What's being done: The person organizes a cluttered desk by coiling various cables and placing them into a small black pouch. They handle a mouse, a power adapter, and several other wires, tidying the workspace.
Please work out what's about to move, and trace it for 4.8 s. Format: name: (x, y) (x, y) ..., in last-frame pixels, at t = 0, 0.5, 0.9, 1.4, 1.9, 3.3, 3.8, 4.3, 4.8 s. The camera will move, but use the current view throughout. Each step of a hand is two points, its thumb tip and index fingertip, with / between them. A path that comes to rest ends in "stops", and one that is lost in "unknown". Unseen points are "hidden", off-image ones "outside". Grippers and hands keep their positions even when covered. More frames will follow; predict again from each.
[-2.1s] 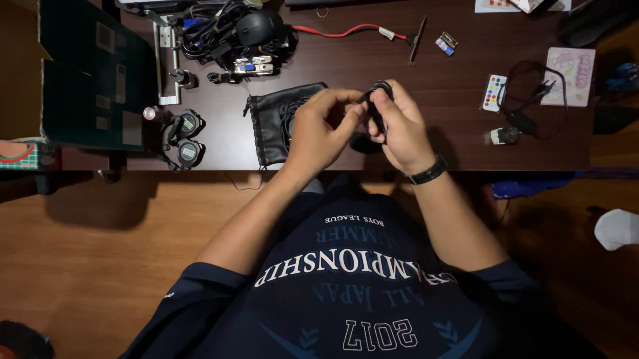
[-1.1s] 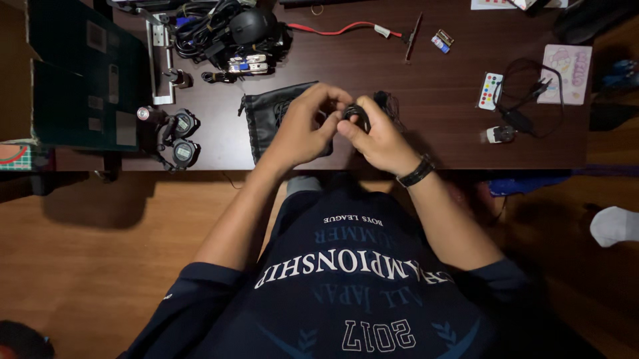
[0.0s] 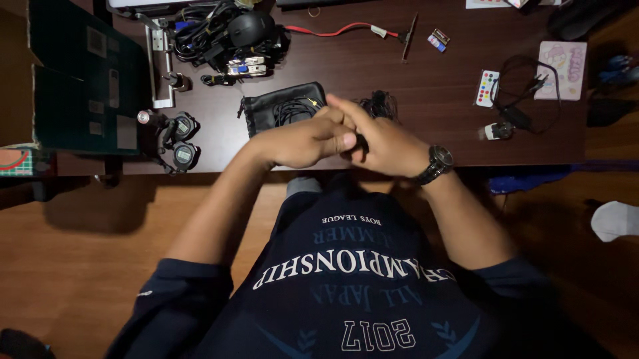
black wired mouse with coiled cable: (357, 146) (367, 120) (377, 127) (363, 124) (346, 119) (303, 120) (307, 125) (299, 120) (288, 118)
left hand: (354, 142)/(355, 155) (364, 122)/(359, 122) (360, 115)/(352, 131) (331, 96)/(329, 128) (317, 92)/(321, 120) (290, 99)/(298, 123) (294, 113)/(310, 127) (279, 109)/(297, 125) (266, 110)/(291, 117)
right hand: (351, 151)/(332, 92) (355, 129)/(351, 66) (385, 151)/(355, 90) (389, 131)/(363, 116) (363, 114)/(344, 105) (292, 131)/(304, 124) (282, 147)/(294, 123) (301, 135)/(302, 143) (310, 121)/(295, 122)

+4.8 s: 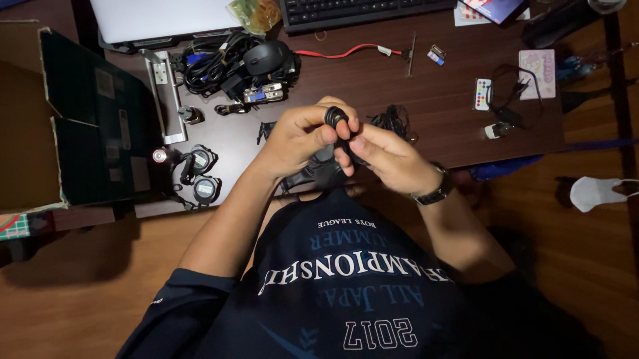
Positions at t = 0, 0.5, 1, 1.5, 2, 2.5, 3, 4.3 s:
black wired mouse with coiled cable: (339, 138) (332, 130) (342, 106) (340, 117) (346, 121) (353, 134) (345, 160) (307, 170)
left hand: (330, 132)/(344, 136) (322, 125)/(336, 129) (335, 122)/(316, 87) (340, 135)/(352, 114) (348, 141)/(358, 123) (354, 151)/(363, 145) (343, 174)/(334, 185) (303, 152)/(300, 162)
right hand: (357, 139)/(337, 141) (338, 138)/(326, 139) (346, 116)/(328, 110) (341, 126)/(332, 126) (347, 127)/(334, 132) (352, 140)/(334, 130) (355, 154)/(347, 143) (366, 133)/(364, 116)

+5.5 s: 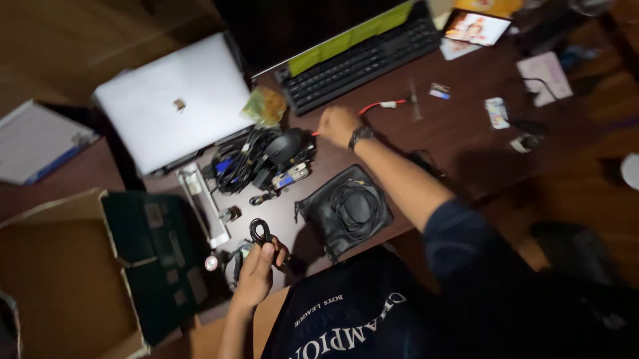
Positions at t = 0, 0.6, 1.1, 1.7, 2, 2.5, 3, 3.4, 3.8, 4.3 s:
black wired mouse with coiled cable: (263, 237) (405, 226) (422, 231) (399, 223) (384, 216) (441, 237) (452, 249) (430, 218) (422, 211) (435, 234)
yellow rubber band: hidden (438, 241) (483, 271) (439, 244) (417, 232) (510, 263) (499, 290) (459, 261) (435, 224) (437, 232)
left hand: (269, 243)/(279, 253) (410, 222)/(408, 229) (426, 231)/(425, 245) (403, 231)/(417, 234) (388, 220)/(399, 227) (441, 250)/(435, 265) (455, 265)/(440, 275) (412, 217)/(400, 210) (408, 218)/(406, 208) (423, 243)/(422, 234)
right hand: (323, 128)/(325, 127) (415, 224)/(411, 226) (469, 229)/(468, 240) (432, 231)/(422, 212) (405, 216)/(398, 188) (466, 262)/(453, 195) (452, 267)/(439, 232) (424, 234)/(431, 198) (437, 196)/(421, 182) (428, 195)/(412, 202)

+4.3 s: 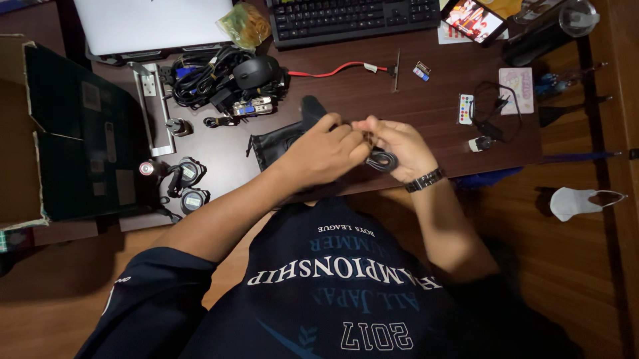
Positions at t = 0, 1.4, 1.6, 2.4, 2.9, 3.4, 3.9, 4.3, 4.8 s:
black wired mouse with coiled cable: (371, 155) (361, 123) (360, 121) (360, 126) (367, 116) (362, 114) (360, 116) (348, 114) (357, 120)
yellow rubber band: (370, 140) (357, 133) (358, 132) (357, 127) (364, 120) (360, 116) (355, 119) (350, 113) (357, 120)
left hand: (356, 155)/(358, 146) (356, 136)/(352, 140) (354, 130)/(352, 147) (352, 140)/(356, 120) (350, 137)/(357, 104) (354, 134)/(355, 102) (342, 136)/(351, 107) (349, 125)/(354, 121) (353, 129)/(363, 131)
right hand: (376, 118)/(360, 126) (358, 142)/(364, 137) (362, 139)/(369, 137) (379, 136)/(382, 127) (371, 124)/(378, 126) (368, 127)/(376, 120) (359, 122)/(367, 125) (372, 121)/(377, 120) (363, 124)/(370, 121)

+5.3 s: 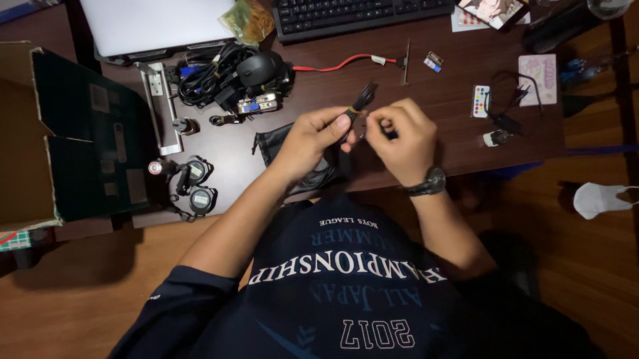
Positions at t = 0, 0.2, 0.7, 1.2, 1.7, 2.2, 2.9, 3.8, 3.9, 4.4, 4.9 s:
black wired mouse with coiled cable: (353, 110) (365, 120) (378, 127) (373, 132) (354, 138) (302, 146) (218, 149) (221, 141) stops
yellow rubber band: (353, 110) (361, 123) hidden hidden hidden hidden (198, 120) (201, 110) stops
left hand: (349, 120)/(362, 117) (359, 136)/(361, 121) (369, 148)/(367, 139) (363, 154)/(360, 130) (346, 164)/(344, 125) (282, 143)/(284, 121) (201, 139)/(189, 131) (295, 147)/(279, 125) (300, 146)/(285, 124) (334, 141)/(323, 125) (337, 146)/(327, 139)
right hand: (370, 117)/(377, 115) (367, 126)/(368, 114) (368, 131)/(371, 127) (361, 135)/(363, 127) (355, 119)/(350, 118) (335, 94)/(327, 92) (346, 111)/(340, 111) (407, 126)/(405, 123) (422, 129)/(419, 126) (386, 135)/(406, 115) (458, 108)/(463, 101)

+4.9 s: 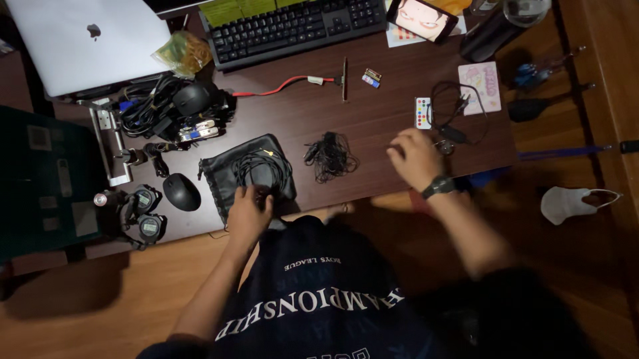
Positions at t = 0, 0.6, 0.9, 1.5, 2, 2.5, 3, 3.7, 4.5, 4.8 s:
left hand: (270, 196)/(261, 190) (275, 196)/(268, 191) (276, 206)/(269, 197) (238, 250)/(237, 221) (248, 246)/(239, 222) (245, 245)/(236, 222) stops
right hand: (391, 150)/(396, 143) (422, 123)/(430, 105) (362, 131)/(366, 123) (330, 152)/(329, 142) (300, 158)/(296, 148) (269, 130)/(266, 126) (254, 106)/(247, 98) (260, 97)/(251, 90) (264, 95)/(259, 90) (263, 93)/(264, 91)

